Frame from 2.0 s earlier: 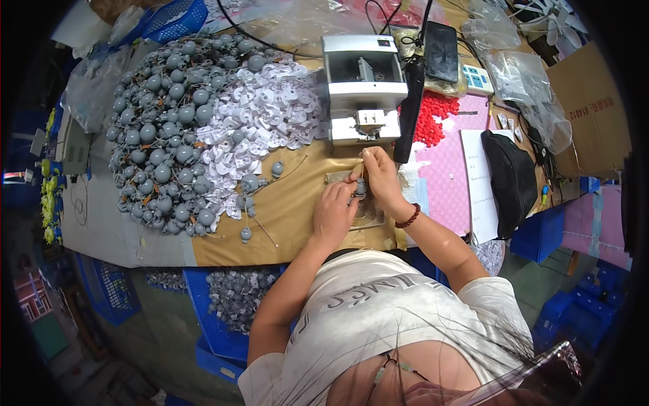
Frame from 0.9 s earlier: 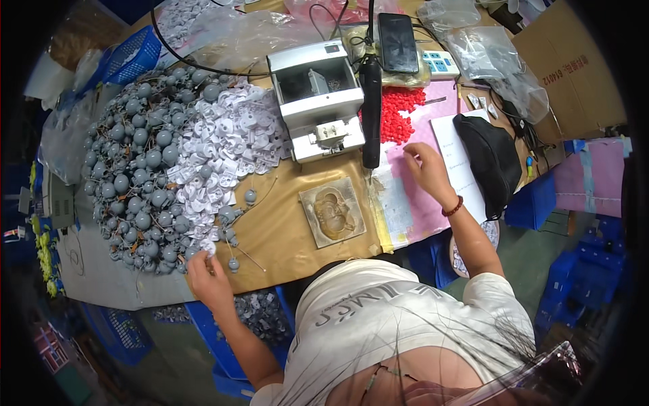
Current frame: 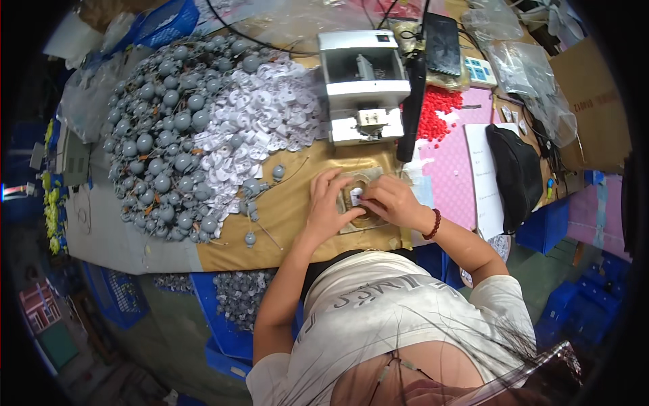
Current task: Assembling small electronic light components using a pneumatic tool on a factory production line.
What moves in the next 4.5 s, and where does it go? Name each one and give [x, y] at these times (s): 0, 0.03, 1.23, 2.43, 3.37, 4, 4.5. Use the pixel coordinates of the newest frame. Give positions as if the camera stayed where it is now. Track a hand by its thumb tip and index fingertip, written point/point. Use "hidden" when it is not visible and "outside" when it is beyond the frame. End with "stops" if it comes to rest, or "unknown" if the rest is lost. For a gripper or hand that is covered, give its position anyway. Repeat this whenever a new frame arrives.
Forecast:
gray wired ball assembly: [251, 208] [251, 208] [274, 223] [348, 213] [359, 202] [376, 194] [356, 196]
left hand: [353, 205]/[347, 182] [348, 203]/[339, 179] [290, 236]/[254, 208] [354, 226]/[355, 214] [348, 219]/[357, 201] stops
right hand: [367, 204]/[368, 197] [366, 204]/[366, 198] [305, 231]/[292, 210] [367, 212]/[360, 202] [390, 199]/[378, 184] [395, 190]/[391, 176] [365, 196]/[366, 185]

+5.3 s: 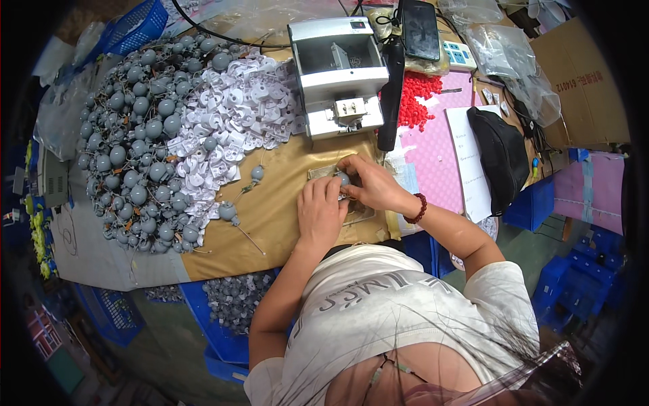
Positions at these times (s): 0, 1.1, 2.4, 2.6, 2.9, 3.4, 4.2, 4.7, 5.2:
black powered screwdriver: [391, 95] [449, 70] [384, 198] [386, 209] [384, 201] [405, 105] [396, 109] stops
gray wired ball assembly: [342, 184] [345, 186] hidden hidden hidden [342, 183] [345, 188] [269, 269] hidden
left hand: [343, 203]/[339, 181] [343, 199]/[342, 180] [345, 200]/[340, 180] [343, 200]/[341, 179] [344, 199]/[341, 179] [341, 196]/[333, 176] [342, 200]/[339, 186] [269, 275]/[262, 263] [219, 221]/[211, 215]
right hand: [346, 190]/[344, 163] [383, 87]/[407, 44] [349, 215]/[343, 179] [344, 217]/[347, 205] [350, 214]/[344, 200] [384, 117]/[393, 103] [346, 161]/[343, 162] [360, 159]/[351, 160] [374, 184]/[370, 184]

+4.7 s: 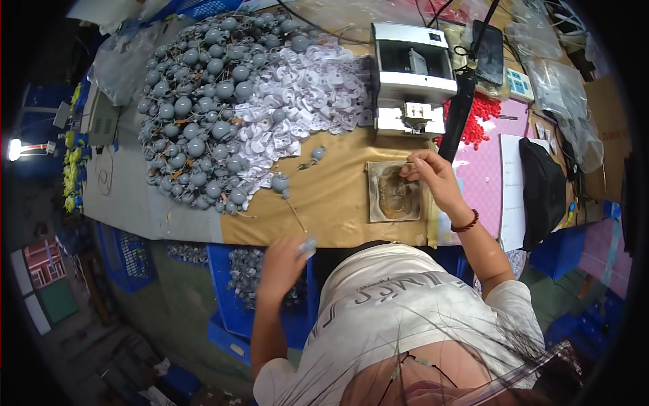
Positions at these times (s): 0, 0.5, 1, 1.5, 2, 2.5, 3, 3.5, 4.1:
gray wired ball assembly: [299, 168] [299, 168] [299, 168] [299, 168] [295, 176] [351, 201] [381, 206] [379, 206] [374, 198]
small white plastic housing: hidden hidden [292, 193] [391, 186] stops
tiny red plastic piece: hidden hidden hidden [423, 179] [412, 182] [401, 186] [391, 189] hidden hidden
left hand: [304, 253]/[301, 240] [267, 193]/[261, 185] [296, 204]/[292, 196] [389, 200]/[394, 185] [294, 189]/[278, 172] [349, 208]/[343, 192] [377, 216]/[379, 203] [374, 214]/[378, 200] [372, 212]/[378, 197]
right hand: [415, 161]/[407, 161] [423, 189]/[419, 188] [474, 151]/[474, 147] [430, 183]/[427, 173] [392, 198]/[394, 191] [370, 205]/[359, 183] [403, 200]/[394, 191] [396, 205]/[394, 196] [400, 208]/[397, 198]

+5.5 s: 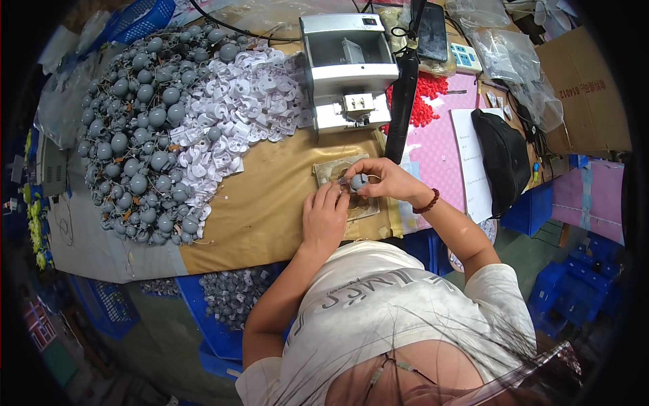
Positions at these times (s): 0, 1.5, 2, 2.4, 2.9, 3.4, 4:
black powered screwdriver: [402, 107] [402, 107] [408, 107] [443, 66] [392, 79] [402, 142] [403, 151]
left hand: [339, 211]/[346, 193] [342, 197]/[343, 176] [345, 193]/[345, 176] [346, 192]/[345, 176] [349, 190]/[344, 175] [344, 193]/[344, 175] [344, 193]/[345, 174]
right hand: [358, 192]/[347, 177] [352, 185]/[352, 153] [392, 113]/[410, 95] [384, 74]/[403, 41] [354, 105]/[360, 62] [356, 168]/[358, 126] [356, 172]/[361, 130]

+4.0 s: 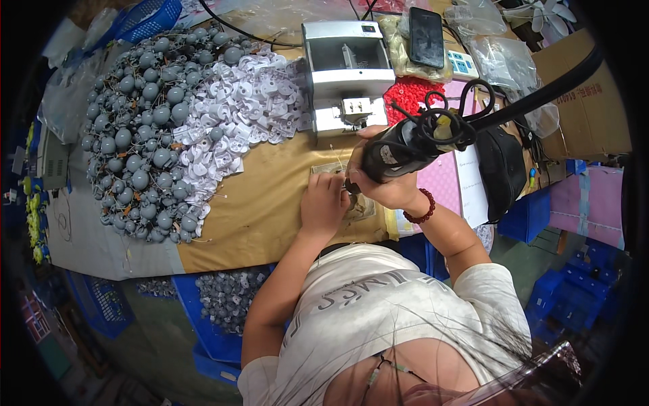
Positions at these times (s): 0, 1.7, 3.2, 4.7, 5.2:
black powered screwdriver: [398, 152] [399, 205] [394, 96] stops
gray wired ball assembly: hidden [346, 180] [331, 201] hidden hidden
left hand: [341, 195]/[342, 177] [343, 197]/[344, 177] [324, 214]/[318, 202] [342, 201]/[341, 183] [200, 194]/[190, 184]
right hand: [353, 172]/[358, 131] [353, 212]/[357, 190] [331, 173]/[324, 168] [403, 146]/[404, 140] [352, 199]/[345, 191]

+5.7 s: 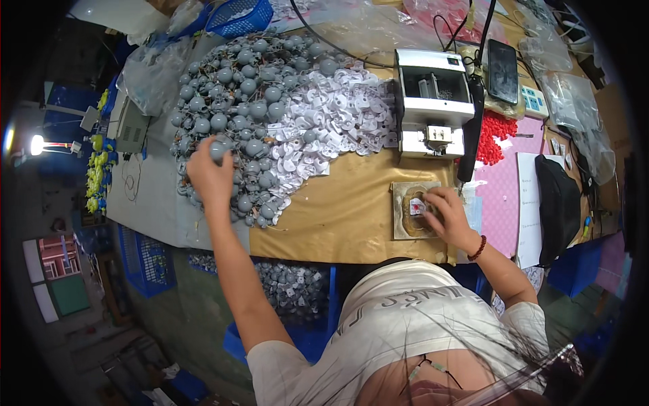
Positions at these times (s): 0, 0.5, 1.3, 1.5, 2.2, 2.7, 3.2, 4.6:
gray wired ball assembly: [218, 150] [200, 168] [247, 88] [292, 111] [330, 178] [391, 236] [387, 231] [409, 202]
tangled bunch of gray wired balls: hidden hidden [368, 124] [373, 150] [377, 154] stops
left hand: [228, 157]/[214, 144] [205, 162]/[190, 158] [266, 97]/[256, 73] [318, 125]/[309, 104] [348, 189]/[349, 158] [391, 244]/[401, 234] [389, 233]/[392, 228] [409, 227]/[416, 212]
right hand: [427, 214]/[426, 198] [428, 204]/[425, 192] [432, 199]/[430, 192] [431, 200]/[429, 193] [431, 204]/[436, 182] [429, 229]/[422, 216] [424, 220]/[419, 212] [431, 204]/[429, 189]

